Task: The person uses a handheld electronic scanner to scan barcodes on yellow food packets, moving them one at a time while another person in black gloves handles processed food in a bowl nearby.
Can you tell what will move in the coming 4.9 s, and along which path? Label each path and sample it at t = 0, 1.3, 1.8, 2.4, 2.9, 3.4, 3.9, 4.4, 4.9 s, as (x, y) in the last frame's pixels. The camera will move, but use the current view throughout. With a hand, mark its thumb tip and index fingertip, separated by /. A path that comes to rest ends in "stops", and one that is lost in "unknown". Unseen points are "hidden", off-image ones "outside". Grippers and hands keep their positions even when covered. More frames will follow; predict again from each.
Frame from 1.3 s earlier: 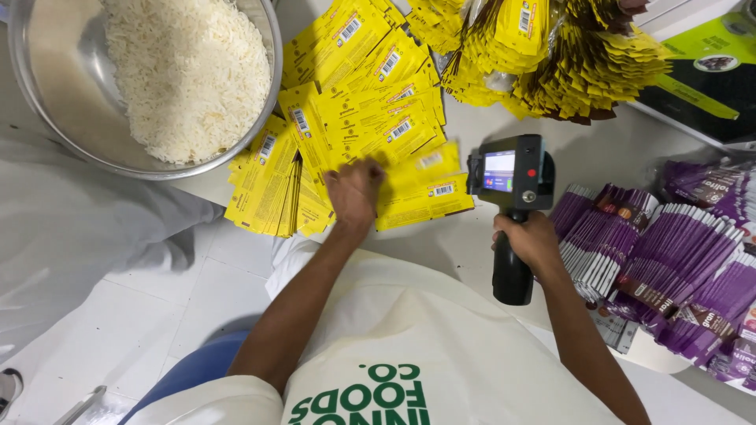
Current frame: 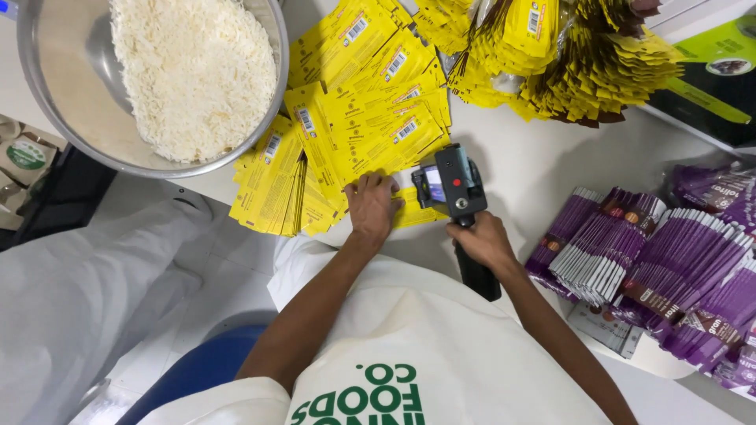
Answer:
black handheld scanner: (461, 207) (531, 205) (531, 208) (478, 203) (503, 198) (533, 178) (534, 185) stops
thick stack of yellow packets: (268, 183) (268, 183) (268, 183) (268, 183) (268, 183) (268, 183) (268, 183) (282, 181) (292, 189)
thin stack of yellow packets: (317, 138) (317, 138) (317, 138) (317, 138) (317, 138) (314, 134) (312, 154) (372, 179) (389, 182)
yellow barcode packet: hidden (432, 197) (394, 140) (394, 140) (394, 140) hidden hidden hidden hidden
yellow barcode packet: hidden hidden (430, 201) (430, 201) (431, 194) (400, 145) stops
left hand: (400, 202)/(396, 192) (399, 199)/(402, 195) (401, 200)/(408, 188) (403, 199)/(398, 184) (405, 198)/(402, 188) (354, 151)/(331, 134) (317, 196)/(300, 180) (293, 179)/(256, 162) (312, 196)/(278, 180)
right hand: (445, 228)/(457, 232) (508, 230)/(499, 220) (505, 230)/(498, 220) (463, 225)/(471, 230) (481, 216)/(485, 221) (502, 185)/(511, 190) (501, 213)/(510, 200) (365, 205)/(371, 194) (382, 204)/(386, 196)

